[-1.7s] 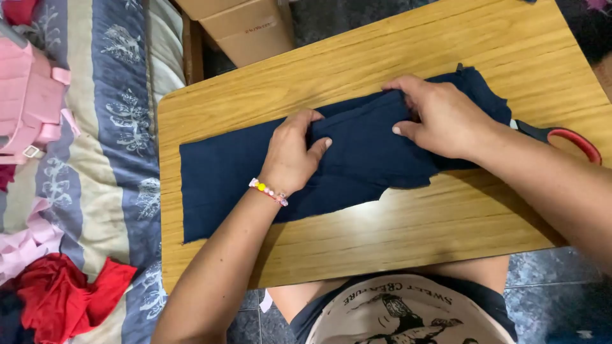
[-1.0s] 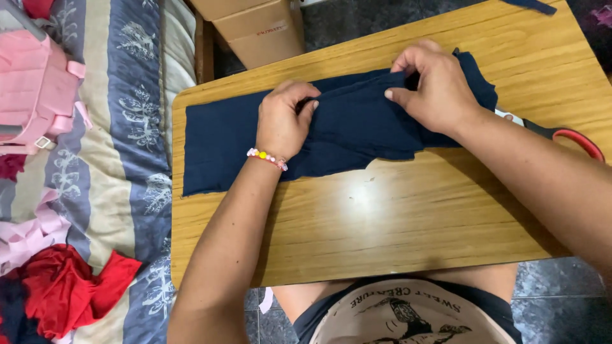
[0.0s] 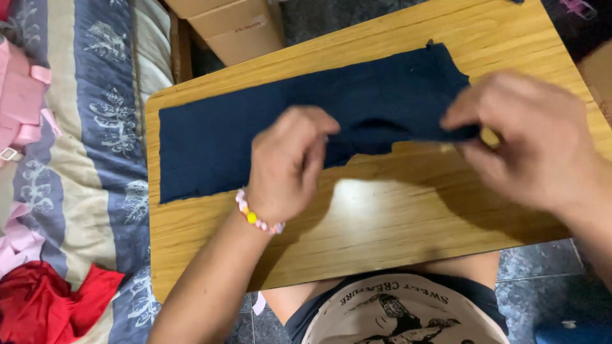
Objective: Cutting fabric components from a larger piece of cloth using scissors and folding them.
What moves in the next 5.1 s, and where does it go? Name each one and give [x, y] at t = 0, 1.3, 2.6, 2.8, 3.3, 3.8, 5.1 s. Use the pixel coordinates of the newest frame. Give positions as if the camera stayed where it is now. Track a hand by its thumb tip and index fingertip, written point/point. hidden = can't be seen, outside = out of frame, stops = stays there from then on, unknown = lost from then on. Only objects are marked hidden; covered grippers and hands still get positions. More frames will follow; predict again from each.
navy fabric sleeve piece: [392, 134] [405, 185] [403, 186] [402, 184] [399, 187] [398, 186] [402, 139]
navy fabric sleeve piece: hidden [338, 115] [338, 115] [338, 115] [351, 112] [344, 99] [311, 81]
left hand: [308, 136]/[334, 133] [369, 237]/[364, 196] [360, 213]/[363, 194] [368, 225]/[364, 198] [339, 143]/[335, 146] [324, 103]/[328, 106] [345, 136]/[353, 122]
right hand: [466, 136]/[455, 126] [448, 199]/[447, 169] [458, 187]/[442, 174] [457, 207]/[433, 195] [451, 210]/[431, 197] [450, 218]/[429, 206] [465, 108]/[462, 90]

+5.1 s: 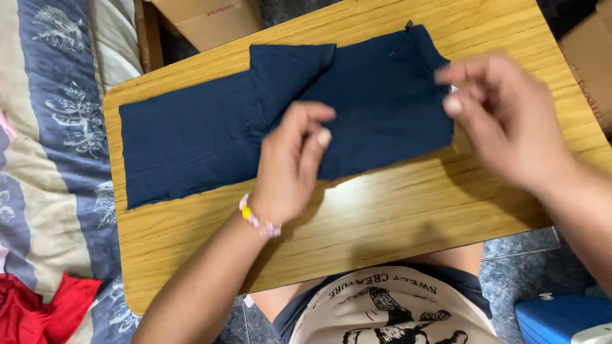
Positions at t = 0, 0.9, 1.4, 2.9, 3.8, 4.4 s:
navy fabric sleeve piece: [382, 134] [373, 100] [369, 98] [364, 104] [371, 98] [375, 97]
left hand: [322, 133]/[330, 117] [323, 117]/[317, 90] [320, 120]/[312, 91] [316, 144]/[304, 99] [320, 138]/[328, 126] [326, 145]/[325, 146]
right hand: [449, 98]/[446, 79] [423, 106]/[411, 41] [415, 107]/[412, 50] [418, 100]/[415, 50] [421, 94]/[417, 48] [431, 104]/[423, 54]

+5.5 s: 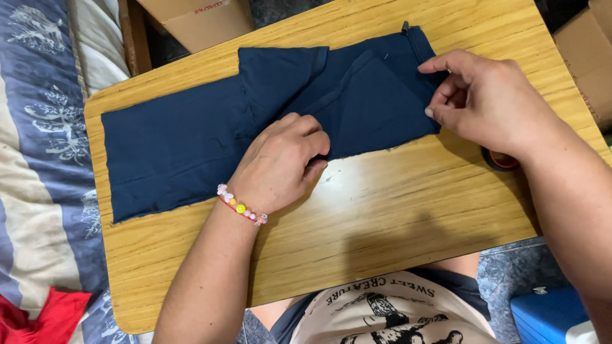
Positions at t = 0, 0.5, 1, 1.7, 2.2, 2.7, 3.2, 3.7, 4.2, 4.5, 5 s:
left hand: [322, 161]/[317, 160] [314, 135]/[317, 128] [318, 141]/[306, 121] [298, 125]/[303, 108] [303, 129]/[304, 106] [309, 151]/[314, 155] [315, 161]/[314, 156] [314, 160]/[313, 155] [314, 158]/[314, 154] [313, 151]/[310, 159] [317, 152]/[314, 154]
right hand: [430, 111]/[420, 74] [430, 116]/[419, 76] [432, 119]/[419, 79] [423, 113]/[419, 79] [421, 114]/[417, 81] [426, 109]/[420, 76] [424, 107]/[420, 78] [425, 99]/[425, 77] [424, 93]/[430, 80] [423, 88]/[432, 79] [427, 81]/[436, 78]

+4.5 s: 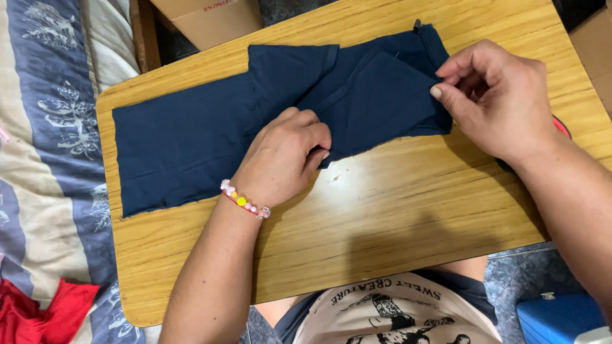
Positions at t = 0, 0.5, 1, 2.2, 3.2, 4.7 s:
navy fabric sleeve piece: [381, 101] [383, 101] [383, 100] [377, 107] [365, 113] [333, 186]
left hand: [321, 150]/[318, 157] [326, 151]/[322, 152] [333, 157]/[324, 150] [303, 162]/[316, 160] [303, 137]/[283, 155] [296, 236]/[286, 230]
right hand: [435, 87]/[445, 78] [439, 80]/[449, 77] [438, 79]/[450, 70] [434, 87]/[437, 74] [403, 129]/[408, 112] unknown

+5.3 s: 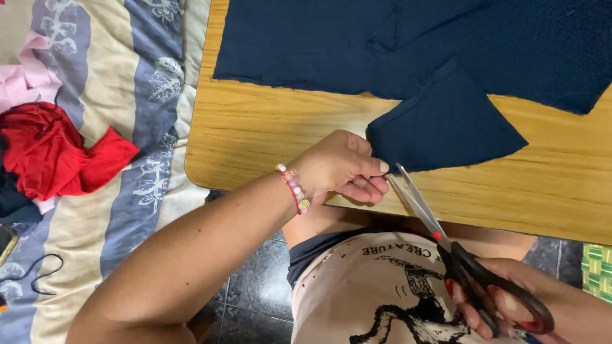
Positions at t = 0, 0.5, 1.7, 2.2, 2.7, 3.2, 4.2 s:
navy fabric sleeve piece: [447, 124] [442, 134] [438, 139] [437, 142] [434, 146] [432, 148] [428, 152]
scissors with red and black handles: [451, 253] [422, 244] [420, 243] [418, 240] [412, 228] [413, 231] [406, 217]
left hand: [387, 170]/[373, 162] [392, 182]/[374, 189] [394, 186]/[366, 189] [385, 165]/[370, 178] [385, 169]/[369, 181] [383, 168]/[367, 181] [375, 160]/[367, 171]
right hand: [486, 290]/[452, 299] [435, 279]/[416, 282] [424, 275]/[422, 284] [429, 274]/[415, 283] [426, 263]/[405, 269] [418, 266]/[412, 273] [421, 253]/[398, 256]

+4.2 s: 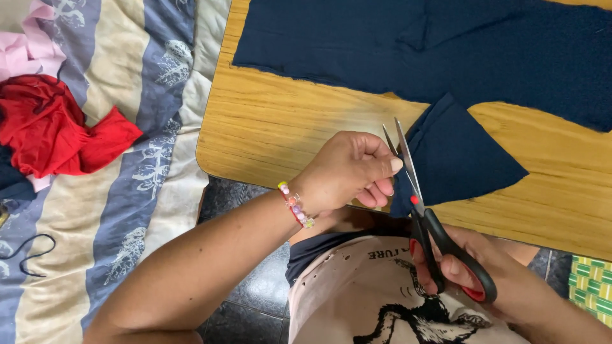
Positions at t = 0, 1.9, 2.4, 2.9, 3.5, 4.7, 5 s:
navy fabric sleeve piece: [456, 158] [439, 158] [431, 177] [424, 166] [474, 176] [472, 154] [475, 151]
scissors with red and black handles: [426, 222] [584, 188] [585, 186] [586, 185] outside outside outside
narrow navy fabric scrap: [399, 191] [320, 136] stops
left hand: [399, 162]/[389, 172] [365, 196]/[395, 181] [381, 213]/[391, 205] [429, 220]/[427, 214] [495, 228]/[516, 217] [432, 263]/[516, 200] [439, 263]/[518, 193]
right hand: [444, 259]/[413, 260] [569, 226]/[549, 223] unknown

